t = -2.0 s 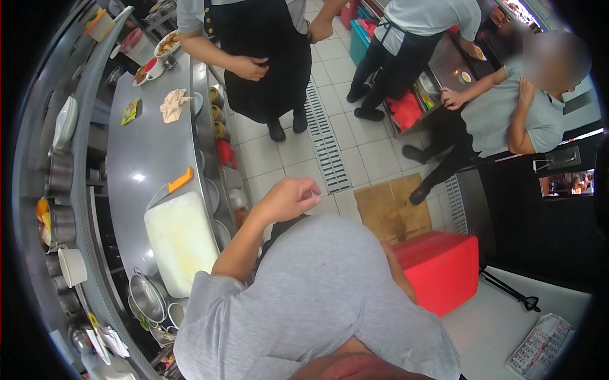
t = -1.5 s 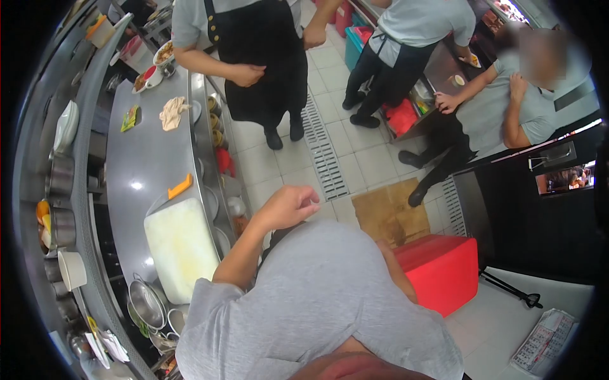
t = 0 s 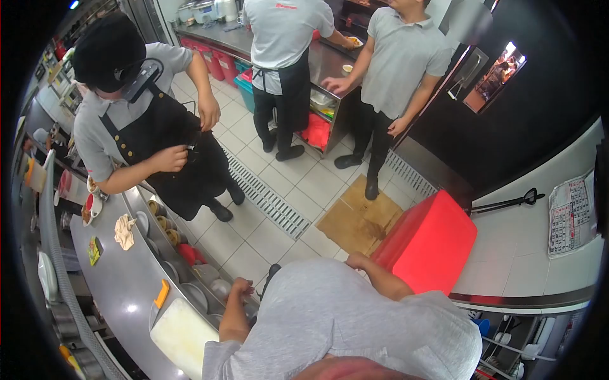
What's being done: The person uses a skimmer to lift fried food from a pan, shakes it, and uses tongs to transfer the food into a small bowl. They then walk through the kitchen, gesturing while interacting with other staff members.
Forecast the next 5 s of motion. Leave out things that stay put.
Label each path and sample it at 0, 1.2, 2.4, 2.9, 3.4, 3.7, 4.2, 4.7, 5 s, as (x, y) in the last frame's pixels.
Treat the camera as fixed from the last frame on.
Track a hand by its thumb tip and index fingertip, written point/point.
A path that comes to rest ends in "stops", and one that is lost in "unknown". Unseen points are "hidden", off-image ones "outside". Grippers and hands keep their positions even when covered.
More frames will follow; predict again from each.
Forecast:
left hand: (253, 281)/(255, 285) (252, 284)/(253, 288) (234, 263)/(236, 265) (243, 238)/(243, 243) (242, 242)/(244, 248) (240, 241)/(243, 246) (242, 247)/(245, 252) stops
right hand: (341, 265)/(350, 267) (339, 271)/(348, 272) (329, 215)/(334, 218) (325, 177)/(330, 179) (314, 188)/(320, 190) (312, 181)/(320, 182) (308, 182)/(316, 183) stops

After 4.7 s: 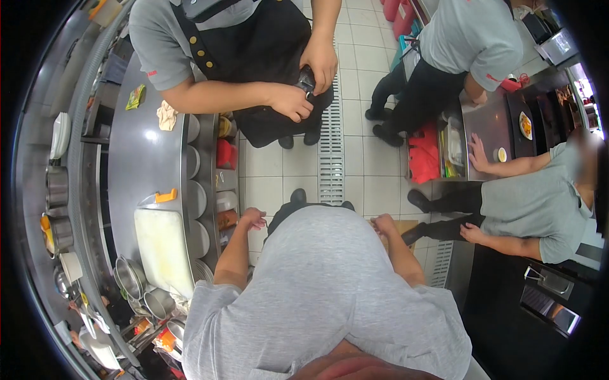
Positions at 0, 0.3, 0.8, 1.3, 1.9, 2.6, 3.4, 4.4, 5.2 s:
left hand: (266, 213)/(265, 217) (266, 211)/(264, 215) (264, 211)/(263, 216) (265, 214)/(264, 218) (264, 212)/(263, 217) (270, 197)/(272, 201) (261, 196)/(259, 200) (258, 194)/(254, 195) (252, 189)/(248, 192)
right hand: (370, 218)/(374, 226) (369, 219)/(372, 225) (367, 216)/(371, 223) (366, 219)/(372, 225) (365, 221)/(370, 230) (373, 221)/(377, 230) (343, 249)/(346, 255) (314, 266)/(317, 272) (336, 253)/(343, 261)

